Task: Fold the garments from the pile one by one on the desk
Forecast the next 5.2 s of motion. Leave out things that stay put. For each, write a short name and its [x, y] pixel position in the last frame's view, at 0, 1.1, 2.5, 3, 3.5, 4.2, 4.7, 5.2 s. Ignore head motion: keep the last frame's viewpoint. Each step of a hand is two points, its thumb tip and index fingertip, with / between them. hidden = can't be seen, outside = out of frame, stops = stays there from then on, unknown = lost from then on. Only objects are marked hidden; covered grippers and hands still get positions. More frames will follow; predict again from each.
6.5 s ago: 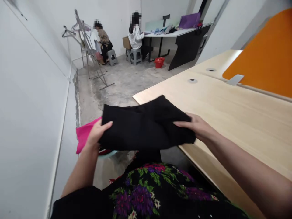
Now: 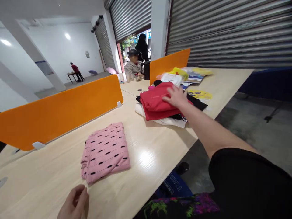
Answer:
pink sweater with black dashes: [106, 152] [118, 152] [90, 178] [88, 215] outside [108, 212] outside [102, 213]
left hand: [89, 186]/[85, 186] [103, 166]/[104, 160] [44, 192]/[47, 186] outside outside [73, 211]/[71, 209] unknown
right hand: [165, 95]/[170, 89] [134, 135]/[133, 136] [119, 140]/[118, 139] [116, 141]/[116, 142] [121, 207]/[123, 200] [112, 160]/[111, 159] outside [109, 144]/[107, 145]

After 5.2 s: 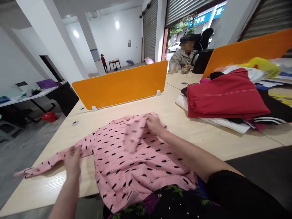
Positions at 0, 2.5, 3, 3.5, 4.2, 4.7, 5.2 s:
pink sweater with black dashes: [137, 159] [136, 139] [136, 139] [136, 139] [132, 145] [132, 145] [137, 148]
right hand: [148, 118]/[145, 119] [146, 119]/[144, 118] [146, 119]/[144, 118] [146, 119]/[145, 117] [146, 118]/[144, 117] [169, 175]/[162, 162] [190, 161]/[181, 164]

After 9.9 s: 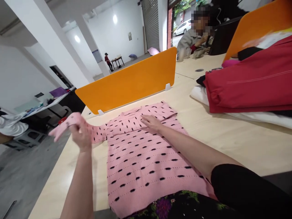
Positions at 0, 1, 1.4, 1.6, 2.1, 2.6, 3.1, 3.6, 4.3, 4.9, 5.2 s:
pink sweater with black dashes: hidden [148, 153] [146, 152] [147, 153] [147, 153] [147, 153] [147, 153] [147, 153] [146, 154] [140, 139] [141, 138]
right hand: [141, 121]/[140, 117] [159, 115]/[160, 113] [159, 111]/[159, 107] [153, 117]/[153, 113] [157, 113]/[158, 109] [158, 122]/[157, 113] [158, 126]/[156, 118] [187, 146]/[178, 138] [197, 157]/[185, 156] [165, 113]/[168, 117] [163, 116]/[167, 118]

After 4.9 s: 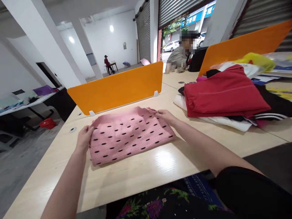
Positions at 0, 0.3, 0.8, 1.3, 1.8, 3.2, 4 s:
pink sweater with black dashes: [130, 137] [131, 137] [131, 136] [132, 143] [130, 142] stops
left hand: [96, 128]/[95, 131] [104, 133]/[102, 136] [100, 134]/[97, 135] [98, 141]/[95, 143] [123, 134]/[121, 130] [109, 137]/[113, 131] [114, 134]/[113, 131]
right hand: [153, 115]/[155, 119] [151, 118]/[155, 120] [153, 116]/[156, 117] [158, 120]/[158, 121] [131, 132]/[130, 127] [142, 126]/[137, 124] [147, 124]/[149, 117]

